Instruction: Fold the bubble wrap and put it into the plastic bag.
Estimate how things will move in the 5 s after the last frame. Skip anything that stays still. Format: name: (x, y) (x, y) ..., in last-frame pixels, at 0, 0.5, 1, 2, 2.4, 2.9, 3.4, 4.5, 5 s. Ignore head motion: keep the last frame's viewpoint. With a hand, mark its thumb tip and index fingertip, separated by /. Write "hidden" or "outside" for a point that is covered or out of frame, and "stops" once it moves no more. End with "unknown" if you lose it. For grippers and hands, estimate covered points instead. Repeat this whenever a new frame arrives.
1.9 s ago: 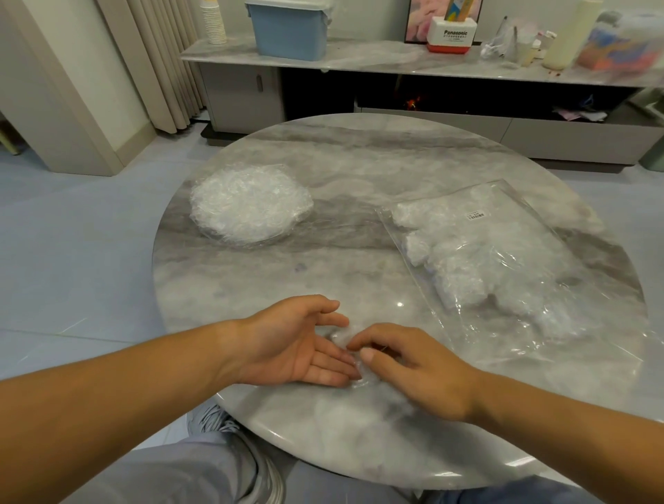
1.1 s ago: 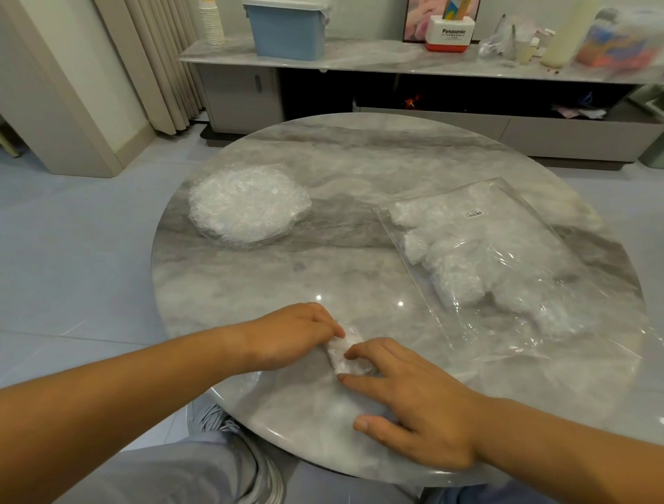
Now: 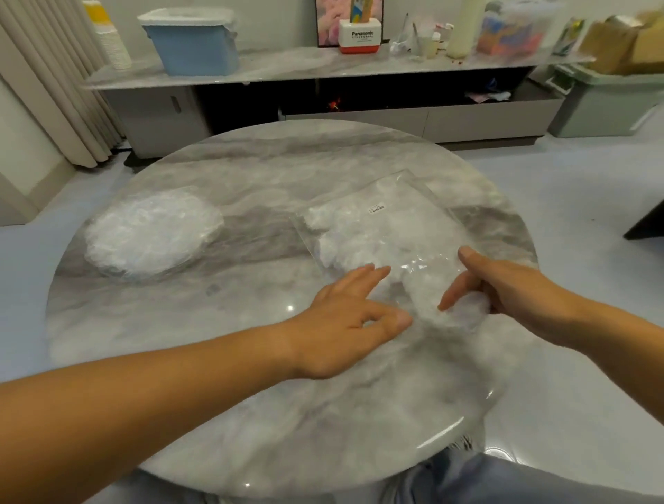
clear crinkled plastic wrap: (465, 311) (465, 336) (402, 304) hidden hidden hidden hidden hidden hidden
clear crinkled plastic wrap: hidden hidden hidden hidden hidden hidden (139, 230) (177, 245) (259, 323)
left hand: (407, 315)/(416, 318) (429, 361)/(412, 315) (419, 374)/(408, 295) (404, 380)/(416, 312) (317, 297)/(319, 258) (177, 259)/(176, 255) (174, 264)/(170, 267) (199, 317)/(212, 267) (235, 387)/(245, 348)
right hand: (459, 242)/(437, 304) (469, 260)/(446, 333) (420, 249)/(368, 299) (438, 272)/(414, 297) (389, 260)/(373, 306) (217, 289)/(226, 304) (248, 290)/(270, 302) (253, 280)/(256, 276) (287, 380)/(291, 381)

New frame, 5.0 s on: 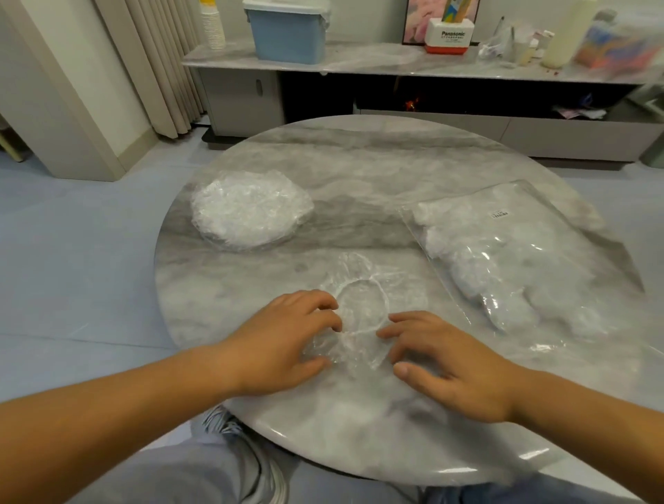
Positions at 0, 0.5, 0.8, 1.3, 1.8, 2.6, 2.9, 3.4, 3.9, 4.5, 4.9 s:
clear crinkled plastic wrap: (362, 307) (366, 308) (369, 300) (364, 321) (366, 319) (357, 318) (363, 327) (360, 330) (348, 330) (347, 333) (379, 327)
left hand: (333, 363)/(342, 329) (346, 372)/(345, 360) (339, 330)/(337, 335) (334, 308)/(328, 313) (349, 322)/(337, 279) (342, 297)/(333, 304) (347, 270)/(358, 297) (358, 312)/(351, 332) (346, 310)/(330, 321) (335, 324)/(307, 321) (360, 288)/(368, 314)
right hand: (395, 366)/(387, 369) (406, 353)/(385, 357) (395, 339)/(394, 346) (388, 321)/(406, 333) (390, 326)/(404, 333) (391, 269)/(385, 288) (398, 286)/(403, 318) (381, 348)/(372, 337) (379, 355)/(358, 334) (378, 370)/(360, 338) (378, 381)/(367, 348)

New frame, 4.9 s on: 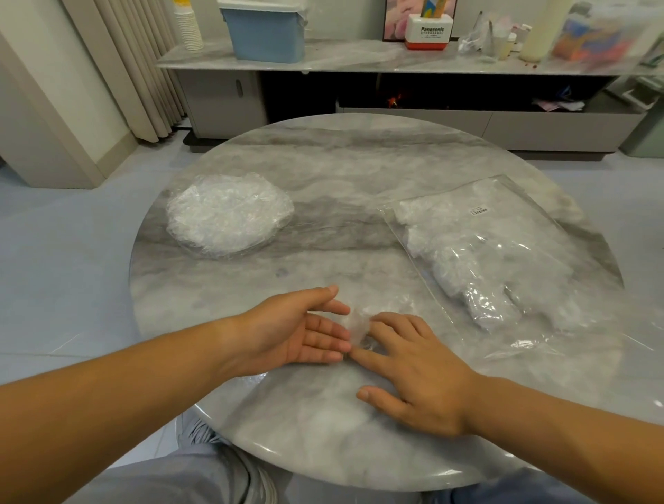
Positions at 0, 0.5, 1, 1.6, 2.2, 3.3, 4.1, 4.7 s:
clear crinkled plastic wrap: (359, 330) (380, 332) (362, 335) (343, 332) (347, 329) (575, 309) hidden hidden
clear plastic bag with label: (497, 261) (497, 261) (497, 261) (497, 261) (497, 261) (490, 257) (490, 257) (475, 255)
left hand: (338, 292)/(348, 318) (366, 314)/(361, 330) (355, 294)/(354, 319) (335, 309)/(324, 310) (352, 312)/(338, 313) (565, 377)/(545, 356) (555, 382)/(531, 297) (521, 390)/(516, 310)
right hand: (359, 386)/(348, 352) (385, 305)/(399, 277) (381, 302)/(359, 308) (352, 388)/(338, 342) (372, 397)/(358, 345) (581, 307)/(585, 304) (562, 255)/(474, 284) (526, 254)/(481, 265)

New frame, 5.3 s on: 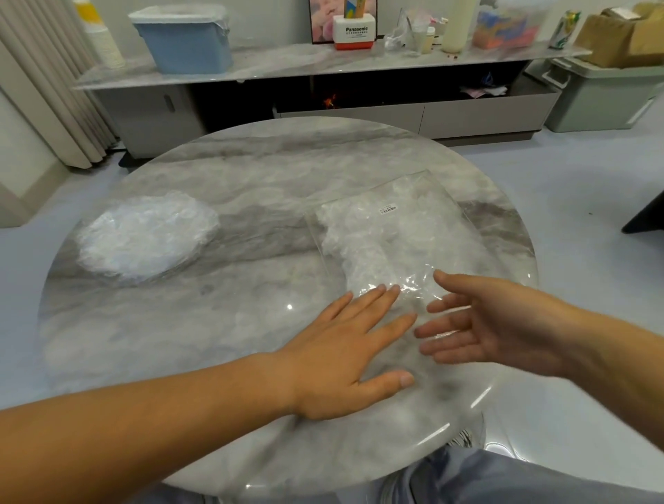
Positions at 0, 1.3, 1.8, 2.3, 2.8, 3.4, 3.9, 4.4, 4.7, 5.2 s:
clear crinkled plastic wrap: hidden (134, 227) (138, 229) (221, 297) (253, 334) (250, 334) (261, 353) (259, 352) (260, 352) (258, 367)
clear plastic bag with label: (407, 247) (440, 247) stops
left hand: (408, 375)/(417, 309) (158, 257)/(158, 246) (160, 259)/(158, 262) (250, 377)/(264, 337) (241, 398)/(249, 363) (239, 375)/(247, 375) (237, 352)/(225, 350) (247, 342)/(210, 290) (234, 321)/(223, 306) (226, 320)/(221, 344)
right hand: (433, 275)/(425, 306) (243, 298)/(258, 294) (266, 300)/(284, 305) (273, 332)/(276, 270) (283, 405)/(286, 378) (273, 383)/(290, 379) (285, 348)/(296, 345) (267, 321)/(279, 303) (272, 315)/(281, 314) (291, 297)/(286, 338)

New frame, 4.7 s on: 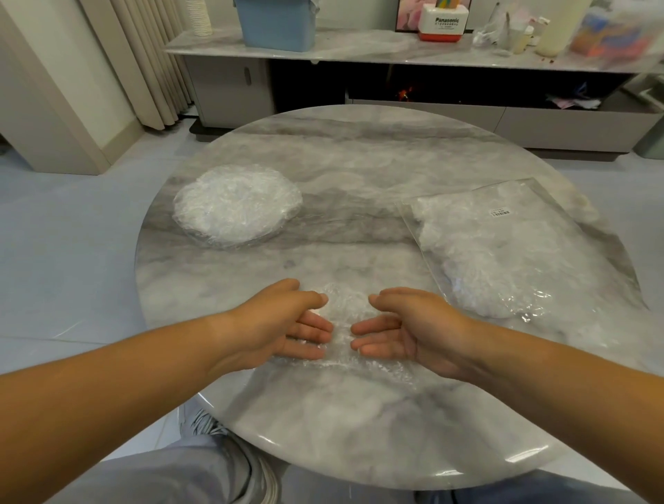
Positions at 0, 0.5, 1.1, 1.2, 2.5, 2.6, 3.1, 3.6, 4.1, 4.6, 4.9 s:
clear crinkled plastic wrap: (345, 335) (346, 349) (331, 355) (329, 354) (326, 347) (331, 349) (336, 348) (349, 349) (359, 353) (388, 369) (389, 366)
left hand: (328, 300)/(308, 283) (319, 297)/(312, 320) (325, 353)/(329, 328) (328, 350)/(329, 323) (331, 329)/(328, 319) (331, 332)/(331, 319) (341, 326)/(319, 319) (345, 304)/(354, 330) (354, 310)/(357, 332) (352, 305)/(360, 339) (351, 304)/(362, 337)
right hand: (367, 300)/(368, 302) (386, 286)/(375, 326) (349, 410)/(340, 384) (354, 429)/(344, 400) (354, 403)/(333, 357) (355, 405)/(336, 358) (355, 403)/(341, 368) (364, 392)/(346, 358) (372, 388)/(356, 369) (382, 358)/(415, 355) (389, 331)/(419, 357)

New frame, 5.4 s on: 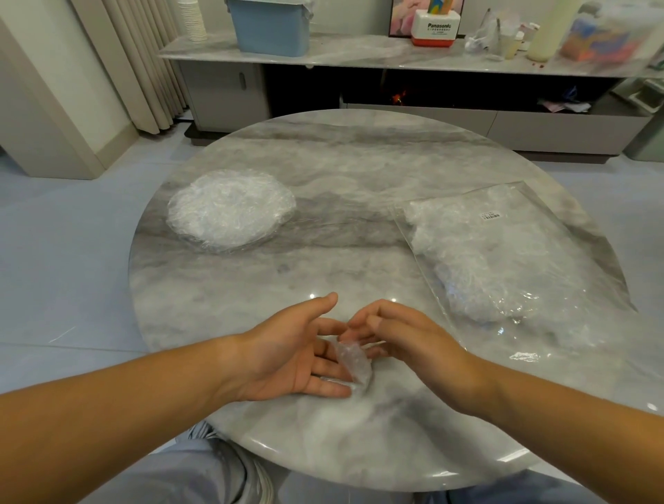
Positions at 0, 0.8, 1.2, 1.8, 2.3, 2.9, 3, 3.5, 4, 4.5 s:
clear crinkled plastic wrap: (354, 362) (336, 355) (340, 357) (414, 329) (580, 310) (535, 350) (531, 344) (550, 307) (521, 274) hidden
clear plastic bag with label: (507, 265) (507, 265) (507, 265) (507, 265) (507, 265) (522, 261) (519, 260) (513, 257) (493, 257) (492, 257)
left hand: (340, 298)/(360, 336) (340, 300)/(339, 339) (352, 320)/(357, 346) (416, 302)/(419, 291) (535, 348)/(528, 338) (559, 370)/(541, 295) (554, 373)/(540, 296) (548, 381)/(546, 295) (559, 401)/(555, 318) (539, 396)/(546, 315)
right hand: (369, 322)/(350, 330) (342, 431)/(323, 378) (350, 436)/(327, 380) (408, 311)/(406, 314) (573, 298)/(583, 301) (522, 340)/(551, 336) (523, 329)/(560, 327) (628, 265)/(539, 282) (618, 227)/(525, 251) (600, 260)/(541, 282)

